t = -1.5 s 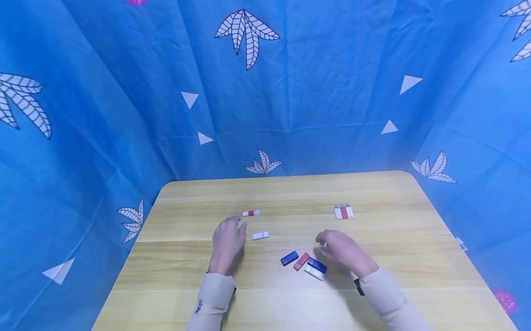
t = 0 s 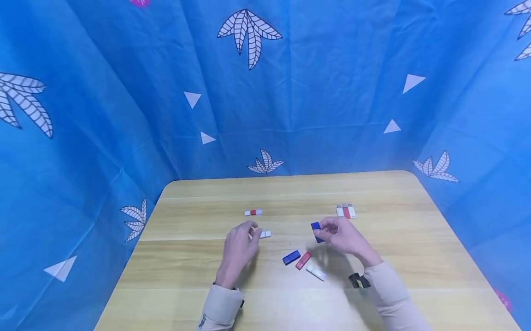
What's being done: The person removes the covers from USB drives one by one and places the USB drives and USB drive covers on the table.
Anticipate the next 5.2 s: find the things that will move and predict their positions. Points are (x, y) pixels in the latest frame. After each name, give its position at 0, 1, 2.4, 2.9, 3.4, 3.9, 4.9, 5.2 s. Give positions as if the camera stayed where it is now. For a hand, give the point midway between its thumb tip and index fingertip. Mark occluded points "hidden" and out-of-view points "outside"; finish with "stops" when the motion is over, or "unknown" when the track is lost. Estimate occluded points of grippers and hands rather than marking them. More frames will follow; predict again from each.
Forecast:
blue USB drive: (319, 235) (306, 227) (304, 236) (305, 236) (305, 235) (349, 222) (349, 201) (342, 198)
blue USB cap: (315, 225) (298, 224) (296, 233) (296, 233) (296, 231) (236, 202) (256, 200) (262, 200)
left hand: (257, 230) (300, 225) (298, 237) (299, 237) (299, 236) (235, 204) (255, 199) (259, 200)
right hand: (313, 236) (303, 234) (300, 244) (300, 244) (301, 243) (346, 229) (348, 208) (340, 207)

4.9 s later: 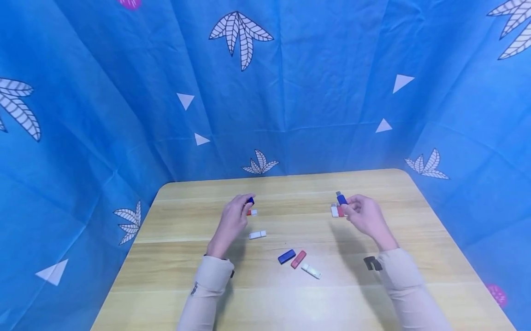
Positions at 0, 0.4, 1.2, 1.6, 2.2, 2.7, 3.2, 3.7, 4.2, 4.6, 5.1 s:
blue USB drive: (342, 200) (334, 197) (327, 206) (327, 209) (326, 211) (325, 211) (327, 211) stops
blue USB cap: (251, 200) (256, 200) (263, 208) (262, 211) (263, 212) (262, 212) stops
left hand: (249, 199) (253, 201) (260, 210) (260, 213) (261, 218) (260, 221) (259, 220) (257, 221) (251, 211) (239, 220) (236, 235)
right hand: (341, 206) (334, 205) (325, 217) (327, 216) (323, 216) (323, 221) (323, 222) (322, 227) (327, 210) (324, 216) (312, 247)

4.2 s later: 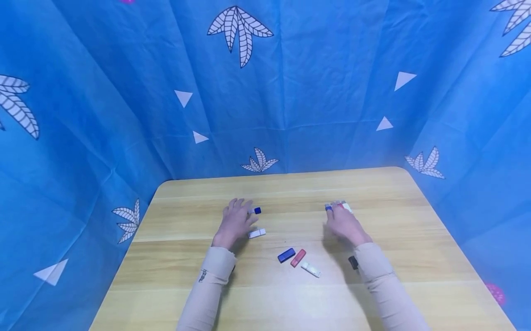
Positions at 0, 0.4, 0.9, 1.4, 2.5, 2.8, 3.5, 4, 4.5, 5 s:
white USB drive: (313, 271) (313, 271) (313, 271) (310, 269) (312, 218) (311, 219) (304, 237) (307, 249) (312, 251) (332, 225)
white USB cap: (304, 266) (304, 266) (304, 266) (303, 265) (307, 211) (304, 213) (294, 233) (297, 248) (301, 251) hidden
left hand: (251, 209) (238, 218) (236, 234) (241, 239) (266, 229) (276, 225) (297, 241) (297, 253) (300, 257) unknown
right hand: (327, 208) (324, 214) (311, 246) (309, 275) (308, 221) (305, 223) (295, 243) (301, 255) (306, 259) unknown

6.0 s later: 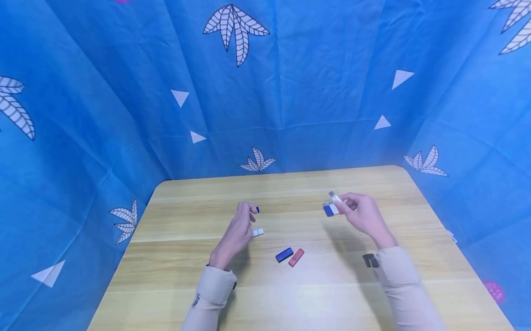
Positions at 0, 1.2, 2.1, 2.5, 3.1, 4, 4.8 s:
white USB drive: (336, 199) (327, 207) (321, 211) stops
white USB cap: hidden (257, 207) (265, 210) (267, 211) (264, 211) (260, 210) hidden
left hand: (247, 220) (256, 205) (264, 212) (264, 213) (267, 218) (262, 216) unknown
right hand: (333, 203) (326, 214) (323, 222) (324, 222) (317, 218) stops

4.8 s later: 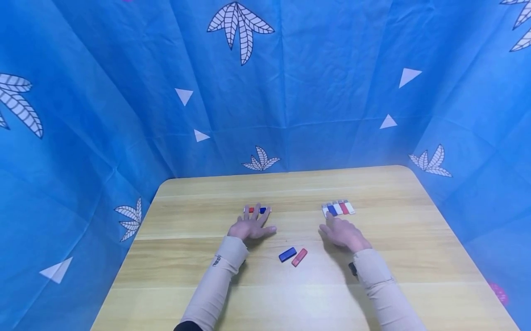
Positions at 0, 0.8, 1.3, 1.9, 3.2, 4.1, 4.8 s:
red USB drive: (301, 256) (301, 256) (301, 256) (301, 256) (301, 256) (302, 256) (305, 233)
red USB cap: (295, 263) (295, 263) (295, 263) (295, 263) (295, 263) (295, 261) (295, 232)
right hand: (322, 220) (324, 218) (321, 217) (322, 218) (315, 213) (299, 259) (302, 239)

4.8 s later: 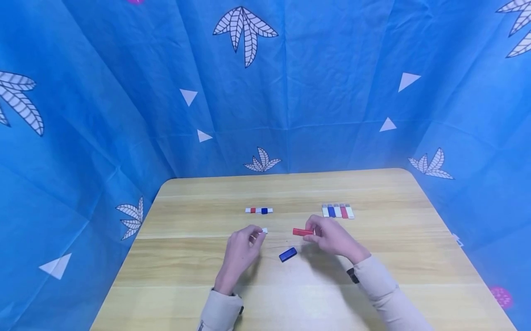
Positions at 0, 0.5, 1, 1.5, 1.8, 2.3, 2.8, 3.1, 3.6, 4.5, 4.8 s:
red USB drive: (306, 233) (303, 229) (299, 239) (302, 247) (303, 245) (307, 248) (352, 201) (346, 189) (327, 193) (318, 211) (320, 212)
red USB cap: (296, 232) (292, 228) (289, 239) (290, 249) (292, 249) (295, 250) (265, 234) (250, 225) (250, 227) (256, 229) (256, 227)
left hand: (261, 235) (284, 232) (293, 245) (294, 253) stops
right hand: (303, 239) (299, 236) (294, 246) (299, 253) (301, 253) (305, 255) (345, 211) (342, 194) (325, 200) (318, 221) (319, 221)

